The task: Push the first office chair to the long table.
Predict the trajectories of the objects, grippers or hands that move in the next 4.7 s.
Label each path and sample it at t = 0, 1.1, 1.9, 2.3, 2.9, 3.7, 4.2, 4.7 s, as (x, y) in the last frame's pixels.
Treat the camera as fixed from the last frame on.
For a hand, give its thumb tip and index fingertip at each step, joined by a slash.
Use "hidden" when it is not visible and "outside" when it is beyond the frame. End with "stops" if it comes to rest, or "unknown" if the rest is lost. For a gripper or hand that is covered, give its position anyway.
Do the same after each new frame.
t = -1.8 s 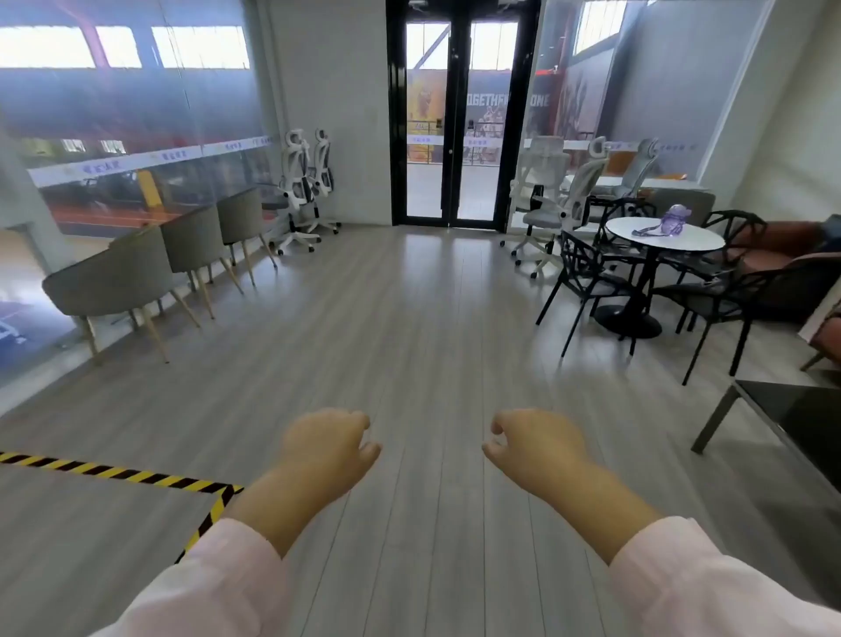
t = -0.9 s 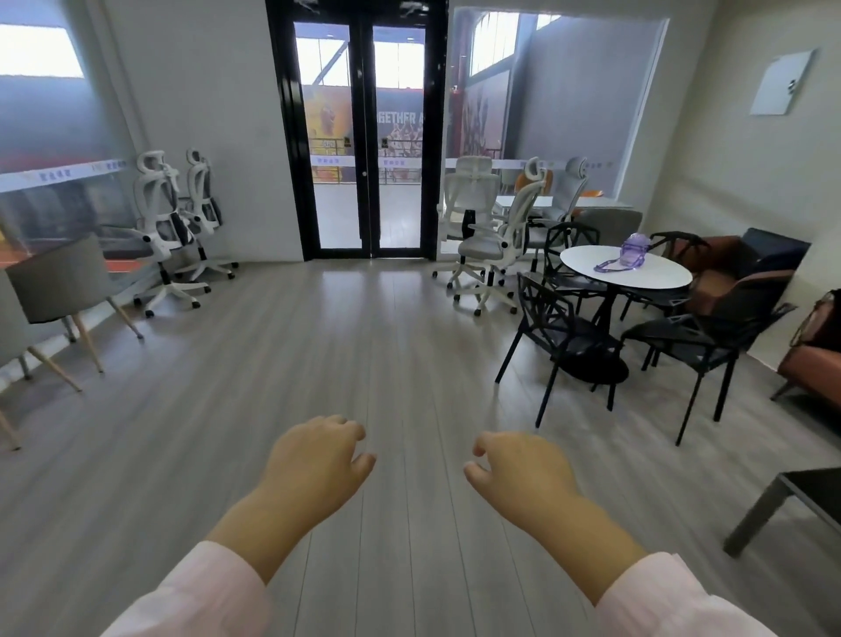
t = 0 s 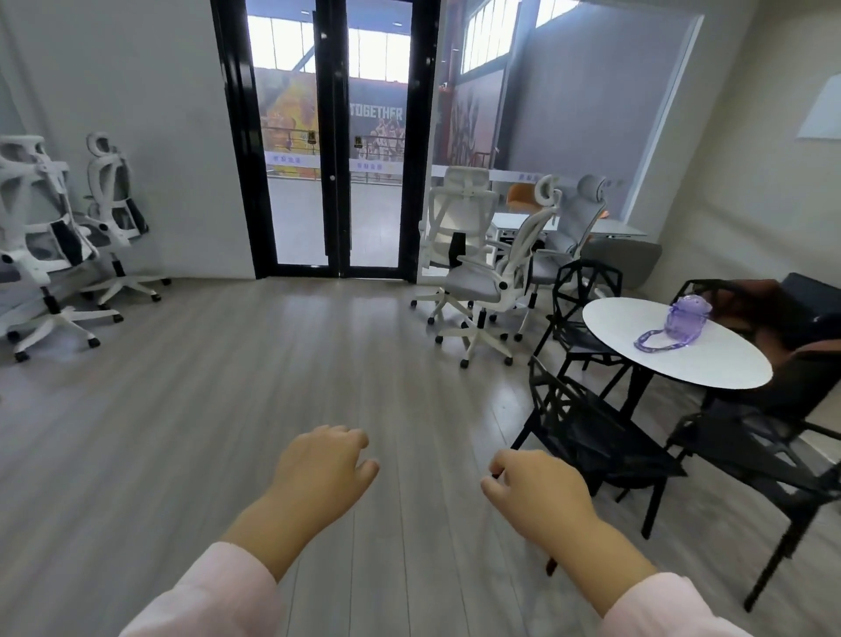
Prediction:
white and grey mesh office chair: (498, 276) (498, 276) (498, 276) (498, 276) (522, 272) (513, 279) (494, 261) (476, 267)
left hand: (381, 448)/(369, 433) (457, 266)/(451, 266) (460, 230)/(458, 232) (465, 227)/(461, 230) (471, 254)/(474, 249) (458, 270)/(460, 267) (517, 216)/(515, 217) (478, 222)/(480, 217)
right hand: (482, 467)/(485, 458) (502, 277)/(503, 281) (488, 243)/(490, 247) (490, 235)/(491, 239) (478, 259)/(484, 253) (476, 261)/(476, 257) (515, 251)/(513, 256) (512, 230)/(511, 230)

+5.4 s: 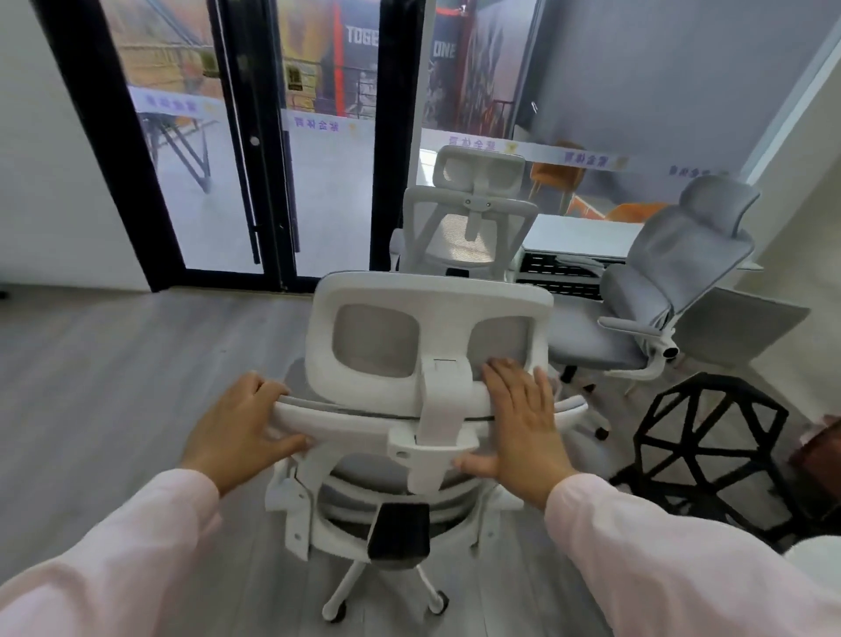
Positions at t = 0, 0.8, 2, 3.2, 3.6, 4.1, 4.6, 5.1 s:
white and grey mesh office chair: (420, 440) (253, 519) hidden hidden hidden hidden hidden hidden
left hand: (312, 440)/(293, 401) outside unknown
right hand: (452, 463)/(482, 372) (295, 545)/(289, 411) unknown

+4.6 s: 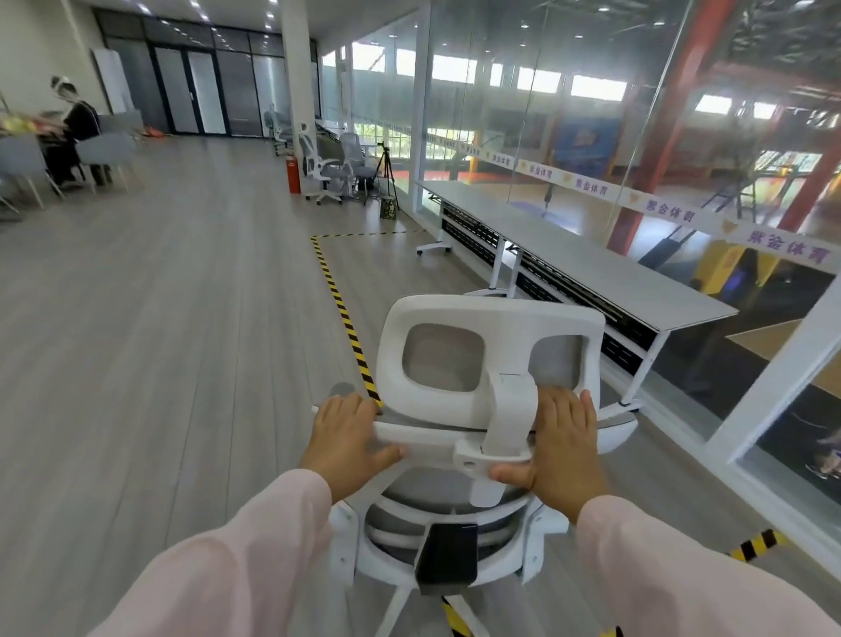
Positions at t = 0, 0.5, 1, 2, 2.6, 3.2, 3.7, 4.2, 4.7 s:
white and grey mesh office chair: (463, 462) (402, 312) (397, 249) (383, 194) (385, 174) (377, 162) (373, 156) (379, 150) (379, 148)
left hand: (409, 441)/(383, 414) (374, 298)/(362, 287) (376, 243)/(366, 237) (369, 190)/(362, 187) (373, 172)/(367, 169) (369, 160)/(363, 159) (365, 154)/(361, 153) (370, 149)/(365, 149) (372, 146)/(368, 146)
right hand: (486, 472)/(524, 393) (417, 311)/(450, 279) (406, 250)/(427, 227) (389, 192)/(402, 179) (390, 174)/(399, 164) (383, 160)/(392, 151) (379, 153)/(389, 144) (383, 148)/(390, 141) (384, 148)/(391, 139)

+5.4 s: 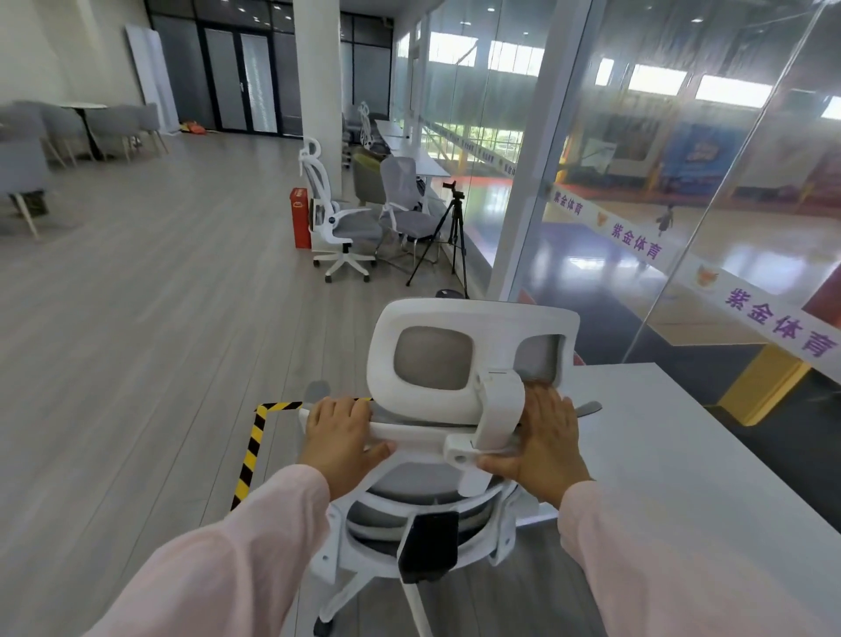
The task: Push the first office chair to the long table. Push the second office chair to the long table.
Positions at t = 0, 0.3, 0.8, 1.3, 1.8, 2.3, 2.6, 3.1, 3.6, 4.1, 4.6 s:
white and grey mesh office chair: (440, 457) (462, 444) (491, 451) (520, 470) (532, 505) hidden hidden hidden hidden hidden hidden
left hand: (396, 434)/(372, 414) (414, 421)/(390, 404) (437, 426)/(412, 411) (453, 440)/(430, 410) (321, 477)/(314, 435) unknown
right hand: (473, 456)/(511, 377) (493, 440)/(527, 366) (516, 444)/(549, 375) (549, 456)/(578, 377) (411, 462)/(401, 400) outside unknown

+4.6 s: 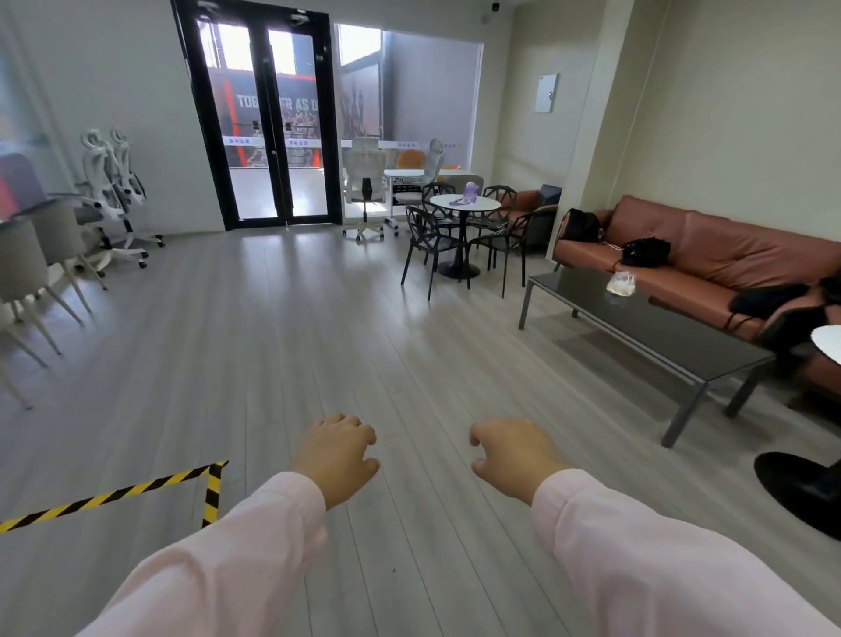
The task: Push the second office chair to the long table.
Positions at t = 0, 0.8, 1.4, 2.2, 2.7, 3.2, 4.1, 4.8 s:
left hand: (382, 449)/(380, 427) (366, 262)/(363, 259) (365, 216)/(363, 214) (358, 192)/(357, 192) (357, 179)/(356, 180) (355, 164)/(354, 164) (352, 153)/(352, 153) (357, 148)/(356, 148)
right hand: (473, 452)/(471, 434) (408, 261)/(406, 261) (396, 216)/(396, 217) (382, 190)/(382, 192) (381, 178)/(381, 180) (373, 164)/(373, 164) (370, 155)/(370, 154) (371, 149)/(371, 148)

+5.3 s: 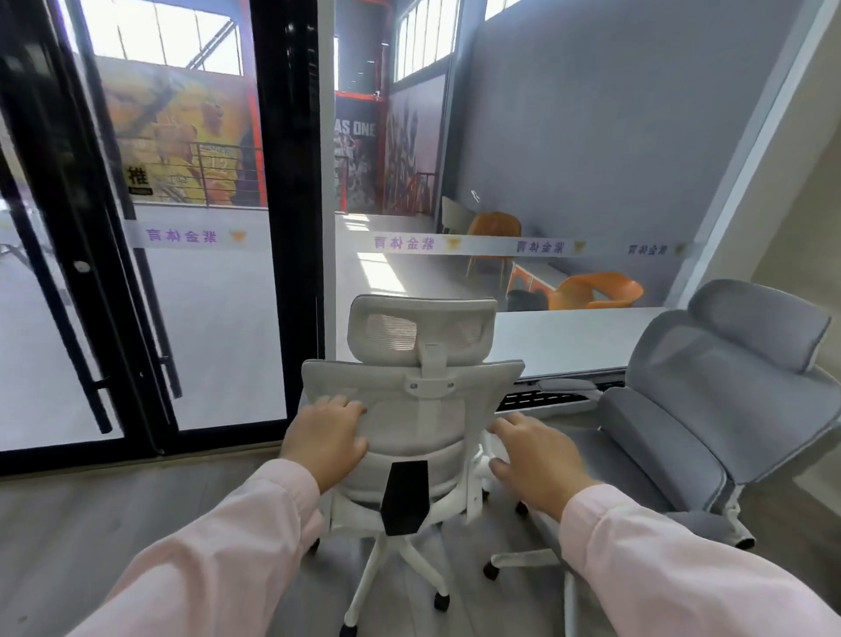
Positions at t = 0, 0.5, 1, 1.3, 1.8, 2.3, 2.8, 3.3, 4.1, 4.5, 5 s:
white and grey mesh office chair: (410, 440) (418, 439) (403, 460) (395, 467) (346, 513) outside outside hidden hidden hidden hidden
left hand: (368, 428)/(368, 396) (373, 380)/(368, 360) (353, 408)/(346, 391) (355, 423)/(347, 401) (342, 519)/(318, 490) outside unknown
right hand: (491, 450)/(486, 424) (437, 380)/(446, 347) (407, 408)/(430, 350) (405, 430)/(424, 365) (407, 496)/(397, 406) outside/(254, 534) outside unknown

